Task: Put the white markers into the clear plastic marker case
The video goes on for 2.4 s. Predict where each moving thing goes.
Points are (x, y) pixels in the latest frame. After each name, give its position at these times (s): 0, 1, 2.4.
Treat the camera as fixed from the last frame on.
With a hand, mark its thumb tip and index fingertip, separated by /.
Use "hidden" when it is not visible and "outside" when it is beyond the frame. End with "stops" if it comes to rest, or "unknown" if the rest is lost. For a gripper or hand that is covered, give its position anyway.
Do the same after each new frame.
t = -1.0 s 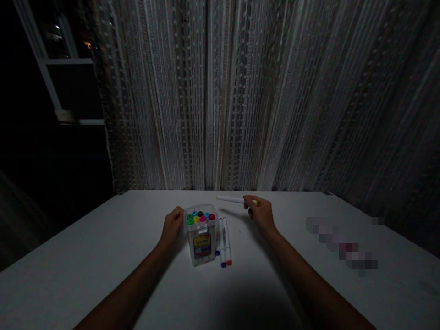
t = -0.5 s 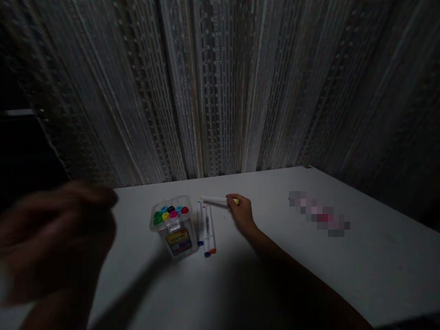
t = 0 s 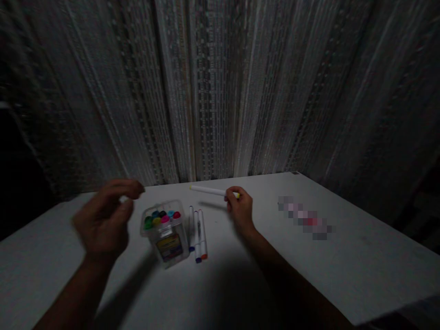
white marker with yellow cap: (215, 192) (146, 204) hidden
right hand: (227, 190)/(226, 192) (136, 203)/(143, 204) (144, 212)/(147, 215)

